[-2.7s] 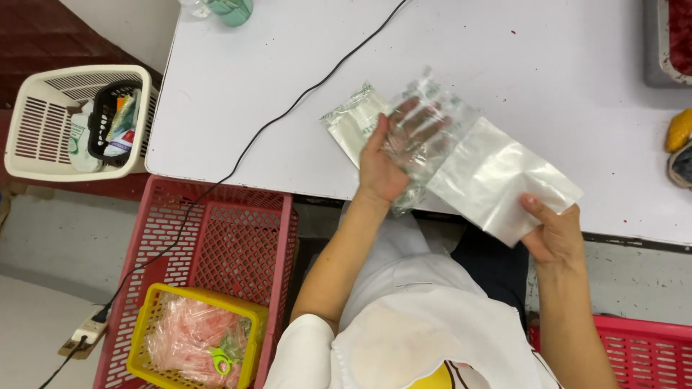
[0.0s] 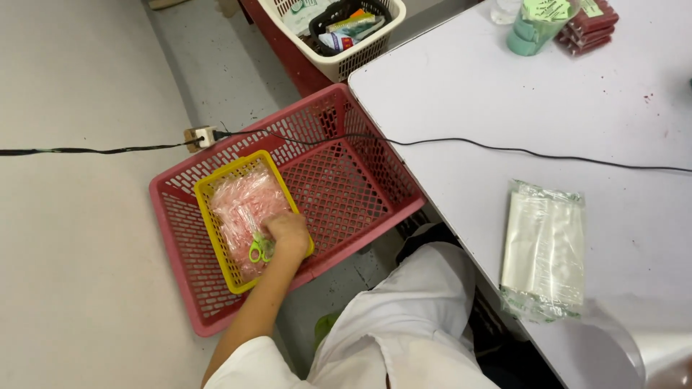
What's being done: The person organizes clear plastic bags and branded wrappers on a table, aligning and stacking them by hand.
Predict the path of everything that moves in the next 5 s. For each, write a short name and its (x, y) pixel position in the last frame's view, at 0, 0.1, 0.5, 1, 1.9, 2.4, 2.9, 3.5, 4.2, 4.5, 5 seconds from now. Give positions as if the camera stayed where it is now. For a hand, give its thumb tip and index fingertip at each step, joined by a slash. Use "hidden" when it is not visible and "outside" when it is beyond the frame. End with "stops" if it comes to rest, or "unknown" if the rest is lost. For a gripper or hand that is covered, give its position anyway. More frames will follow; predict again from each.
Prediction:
stack of clear plastic bags: hidden hidden (595, 289) (610, 330) (653, 367) (672, 377) outside (643, 341) (666, 357) (662, 358) outside
empty clear wrapper with green print: (272, 242) (286, 252) stops
left hand: (295, 227)/(293, 227) (331, 219)/(331, 222) (582, 302)/(596, 297) (612, 326)/(585, 291) (654, 336)/(646, 318) (685, 365)/(665, 350) outside (634, 318)/(614, 310) (668, 332)/(650, 322) (661, 331)/(648, 319) (666, 326)/(656, 314)

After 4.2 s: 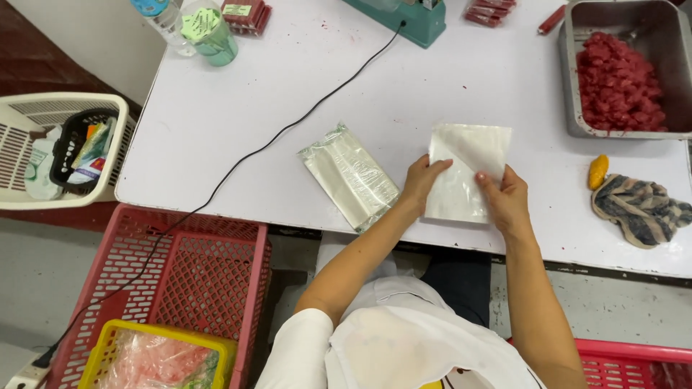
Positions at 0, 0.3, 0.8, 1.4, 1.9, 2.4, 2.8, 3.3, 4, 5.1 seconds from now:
stack of clear plastic bags: (466, 173) (468, 174) (465, 156) (489, 190) (508, 186) (487, 181) (488, 183) (480, 200) (478, 199) (496, 185)
left hand: (451, 159)/(447, 159) (454, 159)/(450, 155) (446, 158)/(441, 153) (466, 181)/(461, 161) (469, 179)/(481, 169) (458, 173)/(453, 159) (457, 183)/(451, 157) (449, 191)/(440, 175) (461, 183)/(439, 176) (454, 178)/(449, 169)
right hand: (474, 173)/(482, 160) (484, 180)/(490, 157) (504, 185)/(488, 169) (519, 191)/(529, 184) (528, 189)/(538, 183) (505, 196)/(514, 188) (515, 193)/(522, 185) (516, 195)/(545, 176) (474, 226)/(470, 219) (516, 199)/(516, 187)

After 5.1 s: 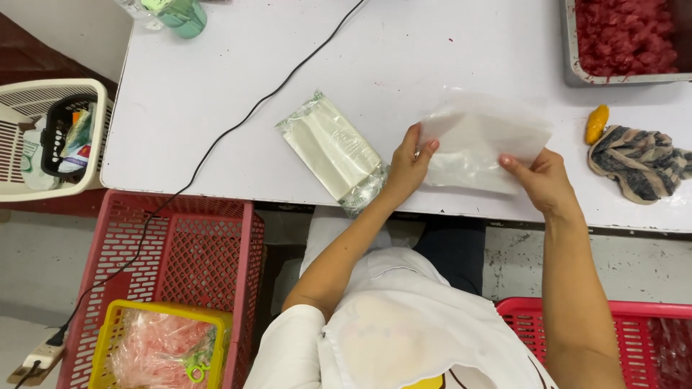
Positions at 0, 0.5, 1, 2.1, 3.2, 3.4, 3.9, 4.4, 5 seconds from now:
stack of clear plastic bags: (481, 146) (477, 151) (477, 144) (466, 167) (474, 156) (478, 158) (479, 161) (443, 187) (422, 180)
left hand: (434, 141)/(431, 132) (435, 153)/(428, 141) (433, 156)/(428, 151) (429, 157)/(426, 147) (432, 163)/(426, 154) (432, 164)/(427, 155) (436, 168)/(425, 146) (407, 172)/(411, 154) (364, 151)/(371, 147)
right hand: (503, 159)/(504, 146) (492, 156)/(498, 144) (493, 152)/(497, 144) (486, 182)/(492, 162) (487, 172)/(499, 155) (496, 175)/(509, 157) (486, 172)/(497, 156) (459, 195)/(458, 184) (445, 196)/(446, 197)

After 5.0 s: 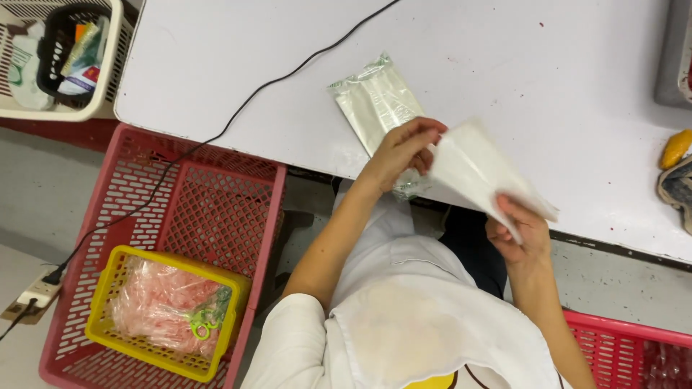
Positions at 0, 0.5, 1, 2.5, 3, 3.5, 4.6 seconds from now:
stack of clear plastic bags: (487, 178) (476, 213) (460, 197) (460, 190) (462, 187) (461, 193) (438, 182)
pack of bags in green-printed wrapper: (381, 113) (389, 123) (390, 121) (401, 125) (404, 132) stops
left hand: (437, 136)/(441, 132) (420, 171)/(419, 157) (423, 152)/(425, 145) (454, 163)/(461, 160) (462, 197)/(455, 172) (436, 190)/(441, 161) (435, 180)/(436, 176)
right hand: (501, 198)/(501, 199) (493, 230)/(498, 232) (477, 219)/(483, 212) (462, 203)/(461, 203) (449, 202)/(450, 201) (460, 212)/(461, 210) (449, 184)/(432, 188)

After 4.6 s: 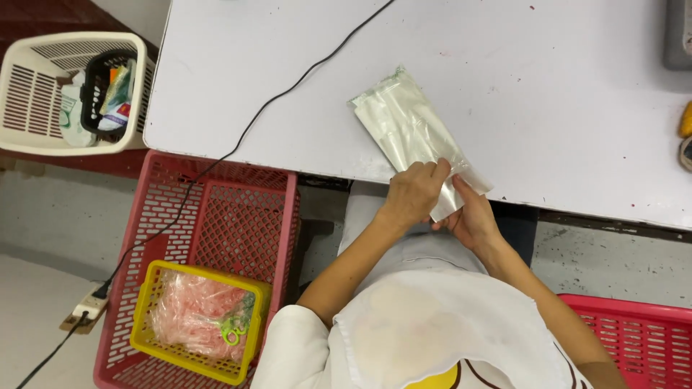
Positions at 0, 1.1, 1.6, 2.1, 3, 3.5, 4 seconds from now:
pack of bags in green-printed wrapper: (409, 132) (419, 129) (587, 163) (643, 128) stops
left hand: (440, 171)/(440, 167) (464, 180)/(470, 182) (615, 244)/(611, 250) (459, 133)/(463, 119) (424, 136)/(428, 129) (414, 137)/(425, 131) (423, 137)/(428, 131)
right hand: (454, 173)/(439, 180) (461, 182)/(458, 187) (586, 203)/(578, 209) (644, 197)/(663, 192) (465, 248)/(473, 246) (511, 245)/(508, 244) (593, 304)/(599, 292)

